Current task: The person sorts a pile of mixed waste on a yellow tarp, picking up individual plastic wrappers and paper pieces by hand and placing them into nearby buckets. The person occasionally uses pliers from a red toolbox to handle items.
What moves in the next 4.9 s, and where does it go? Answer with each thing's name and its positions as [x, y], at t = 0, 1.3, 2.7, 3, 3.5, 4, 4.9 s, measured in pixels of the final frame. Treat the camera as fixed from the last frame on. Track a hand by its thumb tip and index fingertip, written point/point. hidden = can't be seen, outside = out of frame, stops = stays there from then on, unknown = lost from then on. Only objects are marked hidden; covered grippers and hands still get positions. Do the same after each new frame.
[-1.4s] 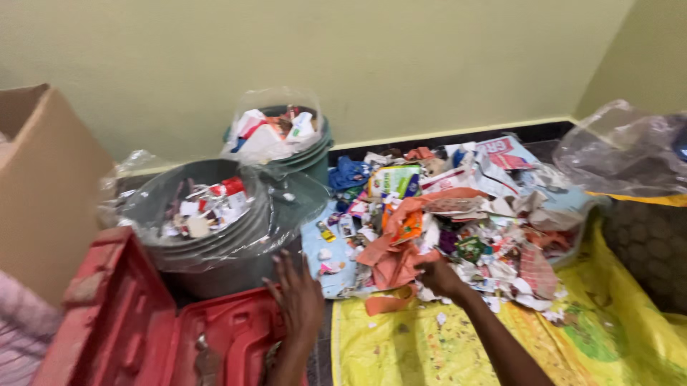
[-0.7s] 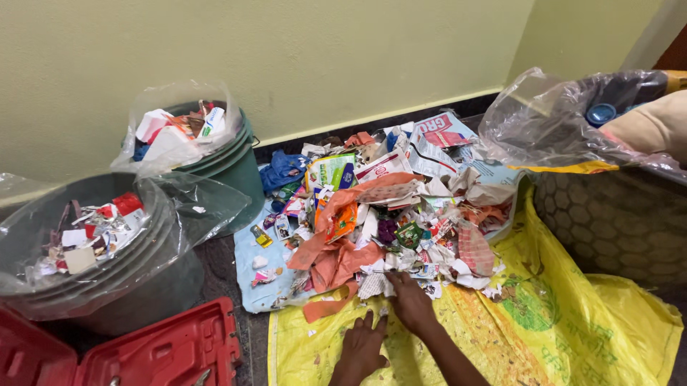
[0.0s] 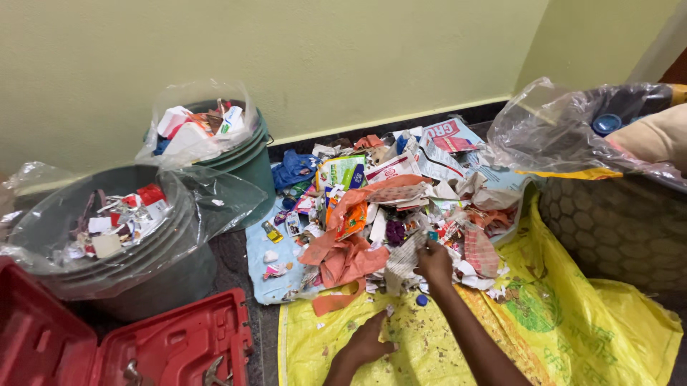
white printed paper scrap: [403, 264] hidden [76, 268] stops
pink patterned paper piece: [480, 251] [480, 251] [480, 251] [480, 251] [475, 251] [462, 228] [451, 164]
left hand: [397, 348]/[384, 308] [29, 214]/[48, 217] [521, 324]/[513, 290] [503, 294]/[498, 265] [472, 234]/[474, 231] [429, 265]/[432, 260] [458, 183]/[453, 166]
right hand: [419, 250]/[419, 246] [106, 251]/[109, 211] [538, 286]/[523, 270] [549, 265]/[534, 251] [504, 257]/[496, 233] [472, 238]/[475, 230] [459, 175]/[469, 153]

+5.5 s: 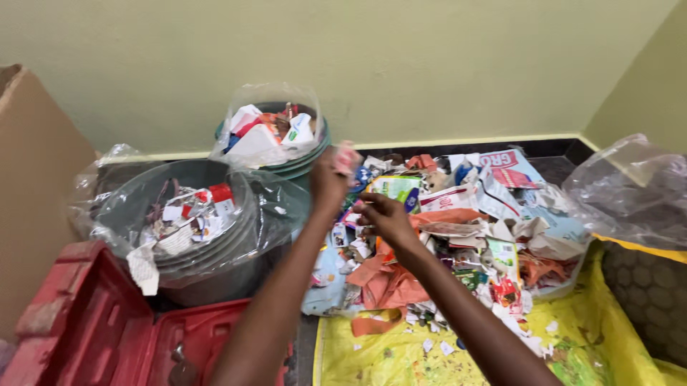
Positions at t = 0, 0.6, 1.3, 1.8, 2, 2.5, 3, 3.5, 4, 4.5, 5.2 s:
pink patterned paper piece: [345, 160] [209, 216] [209, 216] [209, 216] [209, 216] [209, 216] [209, 216] [209, 216] [209, 216] [209, 216] hidden
small pink and white wrapper: [319, 281] [319, 281] [319, 281] [319, 281] [319, 281] [319, 281] [320, 280] [321, 279] [326, 276] [286, 252] [217, 211]
left hand: [348, 161]/[341, 153] [166, 247]/[164, 234] [225, 248]/[224, 226] [231, 260]/[232, 253] [229, 246]/[228, 241] [210, 210]/[204, 211] [327, 265]/[328, 267] [308, 270]/[307, 258] [318, 274]/[326, 257] [297, 193]/[298, 171] [290, 243]/[302, 232]
right hand: [364, 207]/[361, 197] [263, 258]/[256, 237] [194, 239]/[205, 213] [195, 240]/[208, 215] [198, 239]/[211, 216] [203, 247]/[204, 216] [346, 256]/[344, 252] [330, 287]/[335, 279] [327, 271]/[327, 261] [300, 193]/[297, 166] [337, 215]/[339, 206]

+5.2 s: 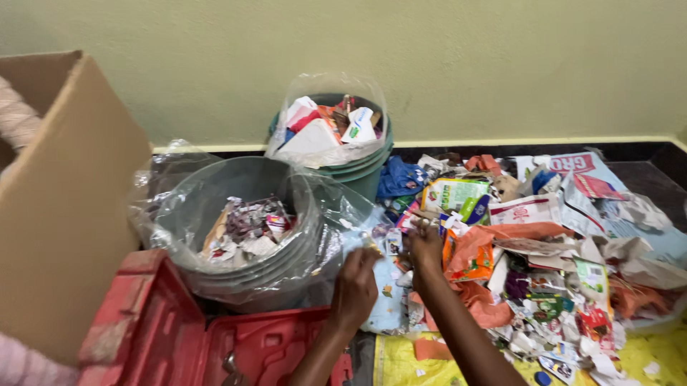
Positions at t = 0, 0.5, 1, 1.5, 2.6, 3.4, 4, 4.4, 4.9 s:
small white paper wad: hidden hidden [393, 292] [402, 221] [262, 242] stops
long salmon-colored strip: [505, 233] [505, 233] [505, 233] [505, 233] [497, 233] [501, 221] [622, 227] [640, 255] [585, 219]
left hand: [365, 270]/[379, 258] [369, 297]/[373, 271] [384, 295]/[391, 280] [394, 248]/[405, 228] [413, 284]/[425, 270] [482, 262]/[487, 211] [623, 202]/[645, 181] [636, 250]/[673, 239] [606, 270]/[631, 237]
right hand: [407, 234]/[409, 223] [395, 297]/[395, 286] [397, 298]/[398, 284] [410, 230]/[413, 219] [467, 255]/[474, 249] [489, 266]/[477, 250] [591, 297]/[635, 225] [625, 256]/[609, 252] [620, 218]/[583, 218]

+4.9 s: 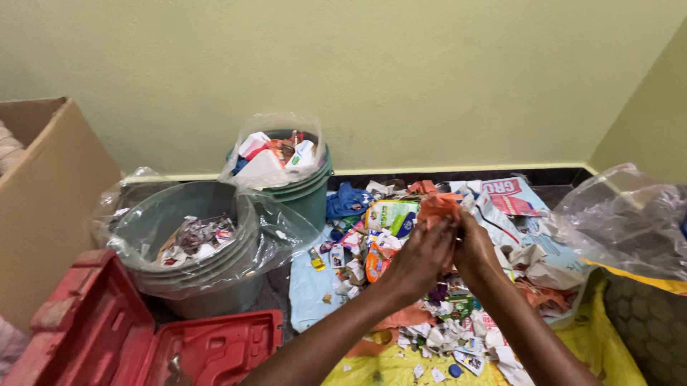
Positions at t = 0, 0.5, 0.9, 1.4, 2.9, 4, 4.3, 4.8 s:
long salmon-colored strip: [439, 214] [313, 218] [232, 212] [214, 228] [209, 233] stops
bright orange plastic wrapper: [379, 264] [379, 264] [379, 264] [379, 264] [381, 265] [387, 257] [379, 224] [312, 218]
left hand: [446, 250]/[457, 222] [310, 231]/[310, 212] [242, 224]/[231, 198] [213, 242]/[211, 240] [318, 237]/[324, 232] [381, 248]/[386, 254] [379, 236]/[382, 231] [301, 226]/[292, 212]
right hand: [465, 213]/[444, 215] [329, 223]/[322, 218] [253, 222]/[246, 217] [214, 273]/[204, 236] [399, 274]/[394, 255] [398, 258]/[399, 249] [383, 243]/[386, 228] [326, 227]/[336, 209]

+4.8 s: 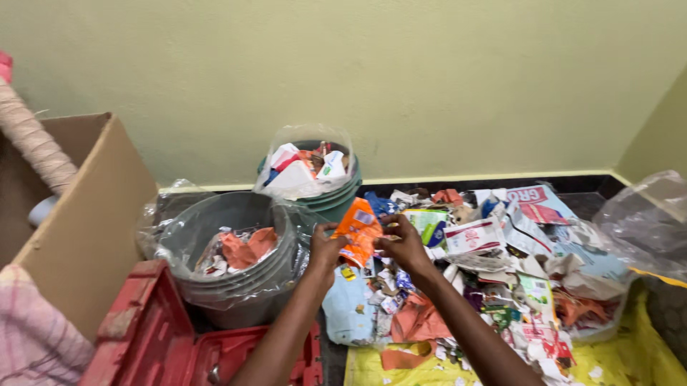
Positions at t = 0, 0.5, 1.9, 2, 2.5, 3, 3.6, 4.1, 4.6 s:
bright orange plastic wrapper: [357, 232] [207, 251] [223, 255] stops
crumpled salmon-colored sheet: [419, 320] [419, 320] [428, 317] [431, 315] [446, 285] [477, 252] [464, 249] [442, 234] [426, 234]
left hand: [348, 239]/[337, 225] [217, 249]/[189, 250] [399, 367]/[412, 359] [395, 361]/[404, 350] [428, 295]/[441, 271] [460, 218]/[463, 188] [449, 237]/[454, 228] [425, 226]/[432, 210] [431, 229]/[414, 201]
right hand: [376, 240]/[383, 222] [278, 246]/[282, 223] [454, 312]/[451, 303] [465, 297]/[463, 290] [442, 296]/[460, 267] [471, 261]/[466, 259] [499, 254]/[479, 234] [456, 247]/[454, 235] [439, 242]/[435, 233]

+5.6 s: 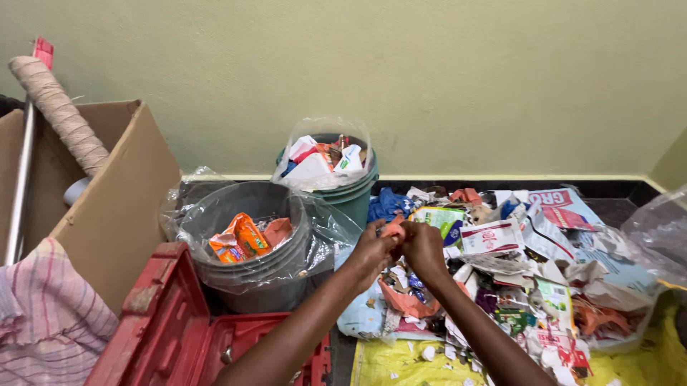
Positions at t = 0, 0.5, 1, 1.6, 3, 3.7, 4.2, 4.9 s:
crumpled salmon-colored sheet: [393, 228] [298, 206] [276, 220] stops
torn salmon-colored strip: [411, 303] [411, 303] [411, 303] [411, 303] [428, 225] [387, 218] [340, 204] [265, 187]
left hand: [394, 238]/[393, 225] [300, 205]/[303, 199] [260, 192]/[229, 185] [397, 261]/[402, 251] [402, 218]/[404, 206] [387, 218]/[384, 209] [354, 220]/[357, 210] [275, 194]/[259, 172]
right hand: [395, 238]/[395, 232] [307, 236]/[312, 198] [318, 229]/[327, 201] [430, 274]/[429, 266] [425, 257]/[419, 247] [388, 244]/[385, 235] [358, 222]/[358, 217] [318, 238]/[318, 219]

